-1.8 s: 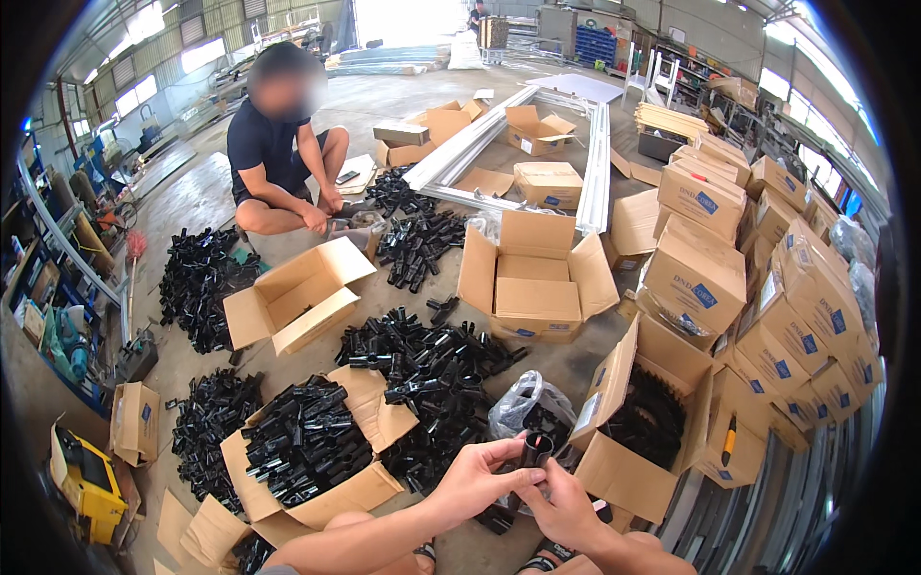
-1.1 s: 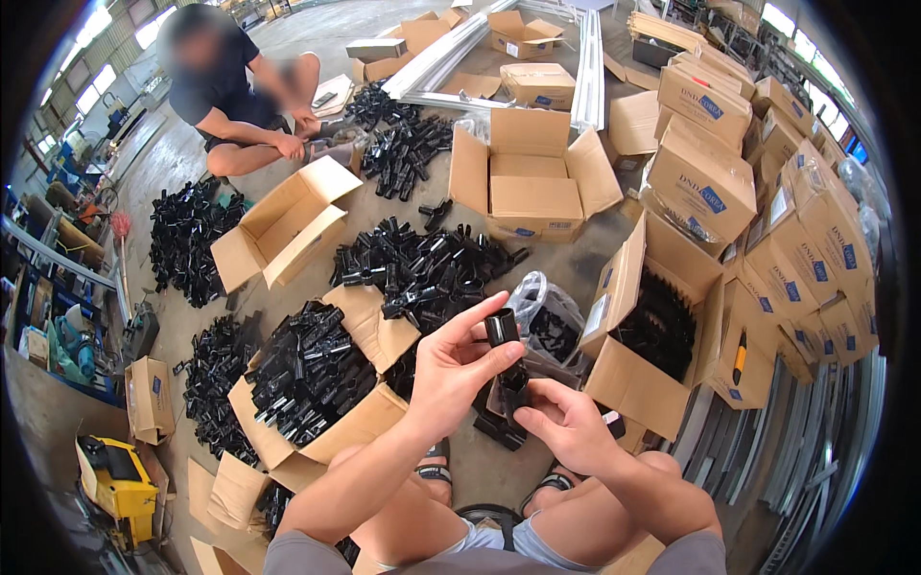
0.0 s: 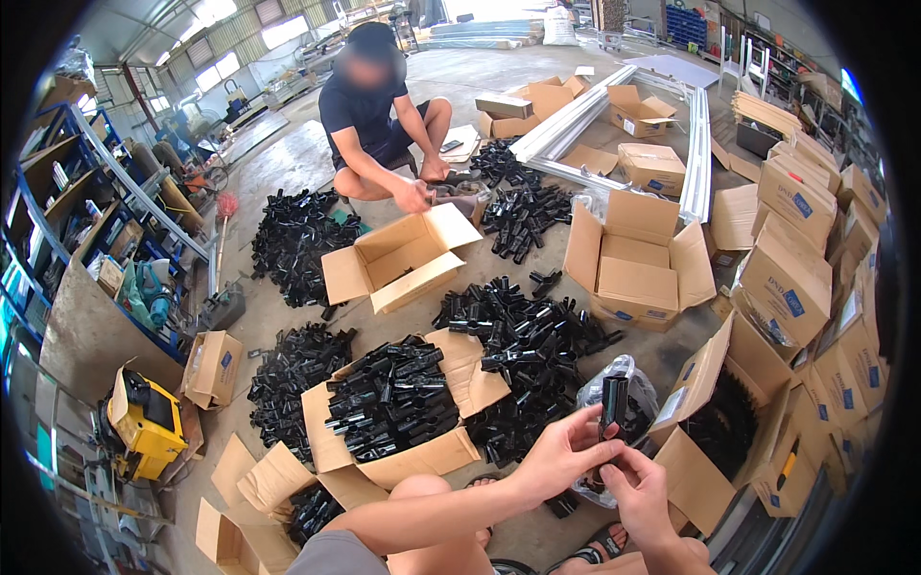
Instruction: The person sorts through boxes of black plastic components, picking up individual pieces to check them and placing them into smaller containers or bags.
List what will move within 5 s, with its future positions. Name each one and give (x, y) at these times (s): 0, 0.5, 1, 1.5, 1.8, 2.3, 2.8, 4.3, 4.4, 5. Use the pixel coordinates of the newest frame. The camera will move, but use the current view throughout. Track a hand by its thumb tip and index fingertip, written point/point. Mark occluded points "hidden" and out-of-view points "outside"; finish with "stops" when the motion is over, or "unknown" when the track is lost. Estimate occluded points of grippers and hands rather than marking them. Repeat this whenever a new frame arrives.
black tubular joint connector: (612, 411) (605, 417) (572, 441) (578, 440) (583, 432) (559, 402) (563, 397) (573, 466) (574, 467) (609, 462)
left hand: (616, 443)/(613, 408) (608, 454)/(612, 427) (581, 451)/(586, 436) (584, 456)/(588, 441) (587, 473)/(591, 456) (557, 438)/(557, 405) (559, 430)/(563, 398) (555, 483)/(569, 457) (556, 482)/(575, 452) (579, 491)/(619, 442)
right hand: (602, 471)/(602, 449) (591, 478)/(596, 452) (567, 492)/(570, 472) (572, 491)/(574, 470) (576, 485)/(586, 463) (641, 418)/(640, 421) (620, 393)/(617, 399) (599, 472)/(603, 465) (602, 470)/(605, 463) (643, 453)/(640, 423)

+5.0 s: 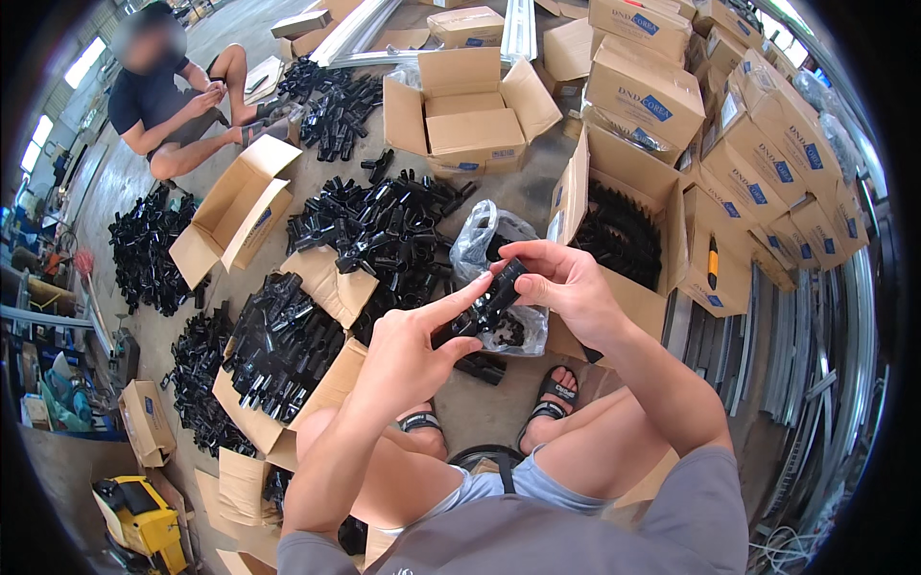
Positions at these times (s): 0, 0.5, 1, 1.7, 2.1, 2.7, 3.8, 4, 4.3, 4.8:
black tubular joint connector: (485, 305) (495, 305) (499, 312) (408, 248) (392, 240) (428, 252) (430, 245) (426, 249) (429, 247) (440, 253)
left hand: (470, 350)/(484, 278) (471, 356)/(483, 285) (492, 360)/(494, 282) (421, 303)/(391, 235) (407, 287)/(377, 224) (436, 302)/(402, 223) (441, 303)/(408, 223) (438, 307)/(405, 225) (440, 304)/(408, 224) (446, 309)/(421, 228)
right hand: (517, 280)/(503, 251) (531, 274)/(515, 248) (526, 265)/(510, 256) (506, 322)/(504, 320) (504, 315)/(505, 311) (452, 234)/(452, 217) (456, 233)/(456, 221) (450, 235)/(452, 224) (451, 232)/(456, 226) (461, 226)/(463, 237)

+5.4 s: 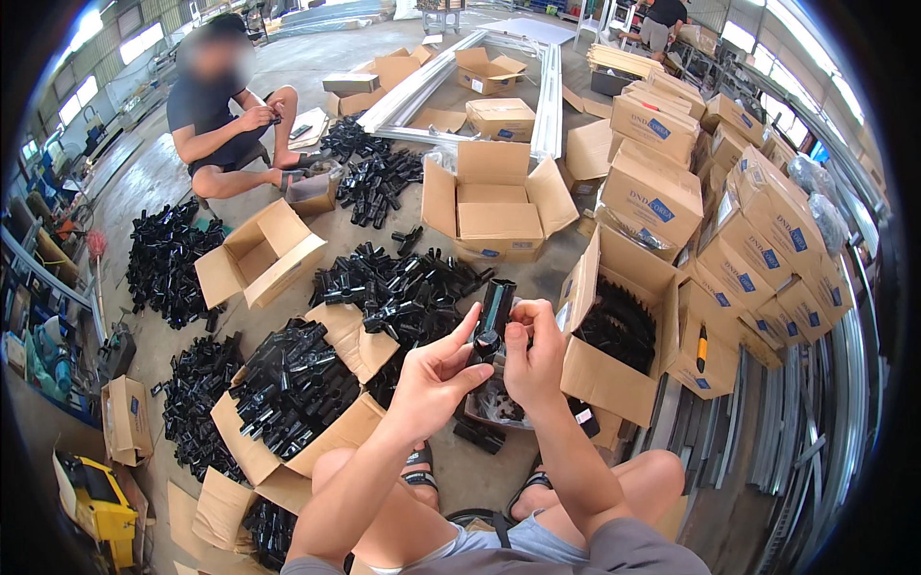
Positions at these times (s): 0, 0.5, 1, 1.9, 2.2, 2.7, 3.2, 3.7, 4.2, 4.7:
black tubular joint connector: (489, 326) (492, 331) (484, 334) (485, 349) (498, 355) (497, 358) (491, 352) (446, 338) (428, 332) (429, 330)
left hand: (488, 374)/(478, 306) (491, 376)/(483, 309) (471, 363)/(462, 307) (488, 381)/(473, 365) (495, 391)/(489, 387) (494, 396)/(489, 367) (490, 393)/(483, 359) (437, 373)/(430, 333) (421, 361)/(414, 326) (424, 359)/(418, 324)
right hand: (509, 314)/(511, 320) (516, 310)/(511, 325) (500, 333)/(504, 303) (509, 327)/(499, 303) (517, 334)/(506, 306) (511, 337)/(503, 313) (505, 335)/(500, 311) (539, 289)/(526, 281) (508, 336)/(509, 334) (516, 328)/(522, 325)

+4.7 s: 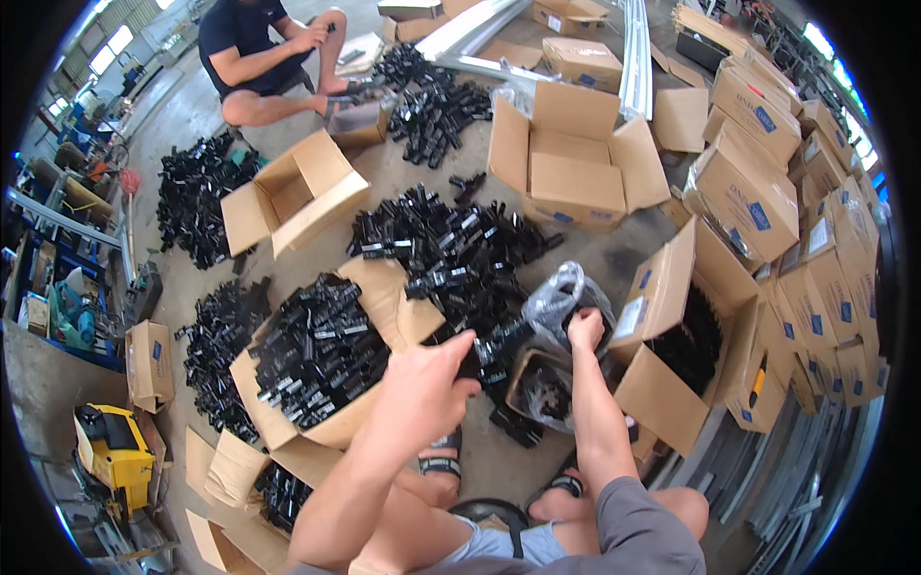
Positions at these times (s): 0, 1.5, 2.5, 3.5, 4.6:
black tubular joint connector: (491, 349) (529, 374) (544, 363) (523, 334) (534, 356)
left hand: (478, 387)/(477, 339) (512, 420)/(526, 361) (529, 418)/(536, 347) (517, 390)/(504, 314) (521, 417)/(509, 328)
right hand: (580, 316)/(587, 313) (572, 358)/(562, 331) (607, 331)/(569, 321) (552, 387)/(554, 387) (561, 362)/(570, 344)

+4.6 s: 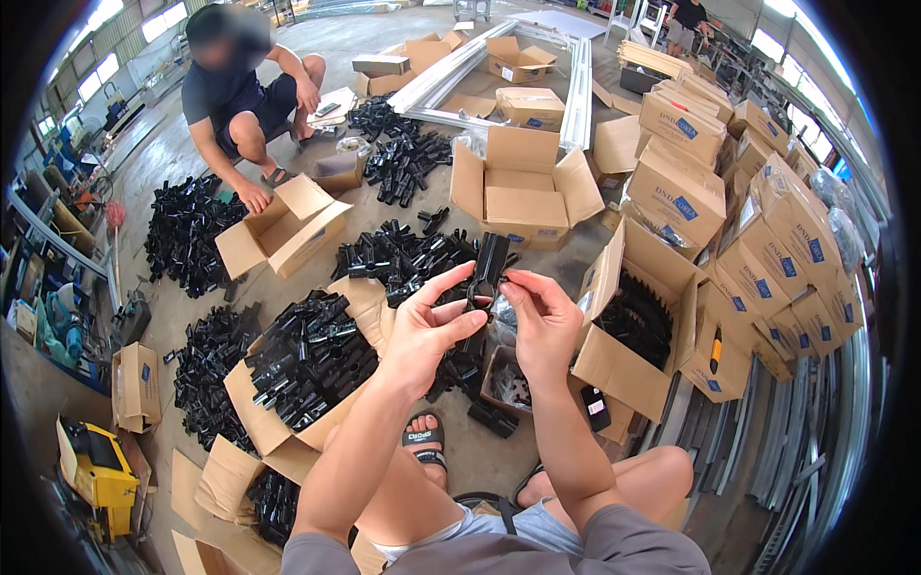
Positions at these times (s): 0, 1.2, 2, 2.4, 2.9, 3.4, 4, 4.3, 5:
black tubular joint connector: (486, 279) (502, 289) (509, 293) (421, 261) (289, 463) (287, 490) (296, 492) (265, 522) hidden
left hand: (483, 319)/(469, 267) (497, 322)/(492, 267) (504, 333)/(501, 274) (422, 325)/(406, 263) (299, 472)/(280, 460) (294, 495)/(281, 489) (302, 496)/(287, 489) (278, 522)/(251, 511) (270, 488)/(249, 475)
right hand: (507, 285)/(511, 273) (535, 281)/(522, 283) (550, 271)/(521, 294) (577, 287)/(552, 321) (652, 333)/(637, 357) (632, 353)/(634, 359) (619, 360)/(620, 364) (629, 366)/(627, 373) (625, 383)/(623, 381)

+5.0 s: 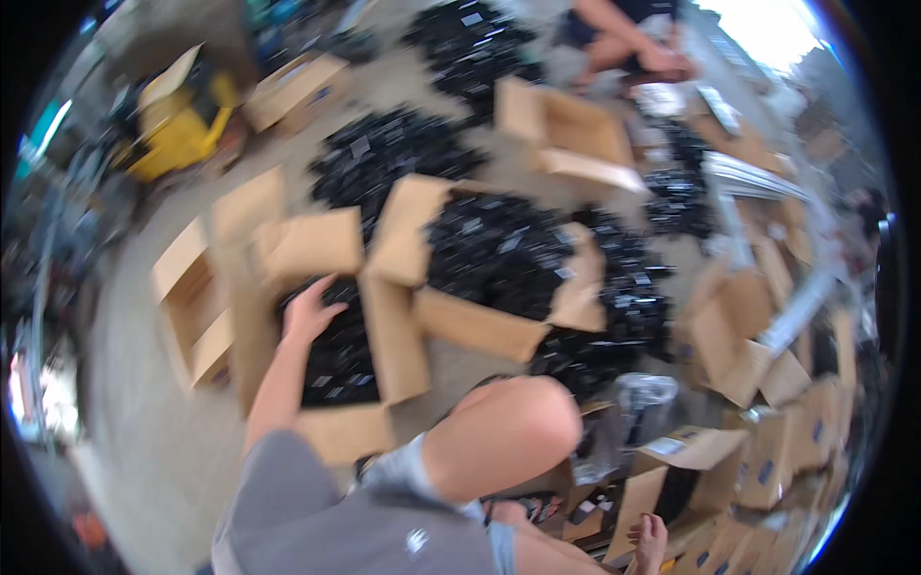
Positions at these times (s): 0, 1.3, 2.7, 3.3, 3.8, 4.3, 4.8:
black tubular joint connector: (544, 434) (544, 434) (544, 434) (548, 430) (570, 422) (683, 428) (671, 442)
left hand: (330, 311)/(322, 281) (306, 284)/(294, 286) (724, 458)/(719, 453) (673, 431)/(672, 412) (650, 410)/(655, 390) (653, 440)/(654, 423) (647, 460)/(647, 448)
right hand: (644, 514)/(642, 510) (650, 514)/(646, 511) (598, 479)/(598, 481) (540, 436)/(544, 435) (564, 421)/(564, 434) (683, 435)/(677, 434) (675, 450)/(676, 440)

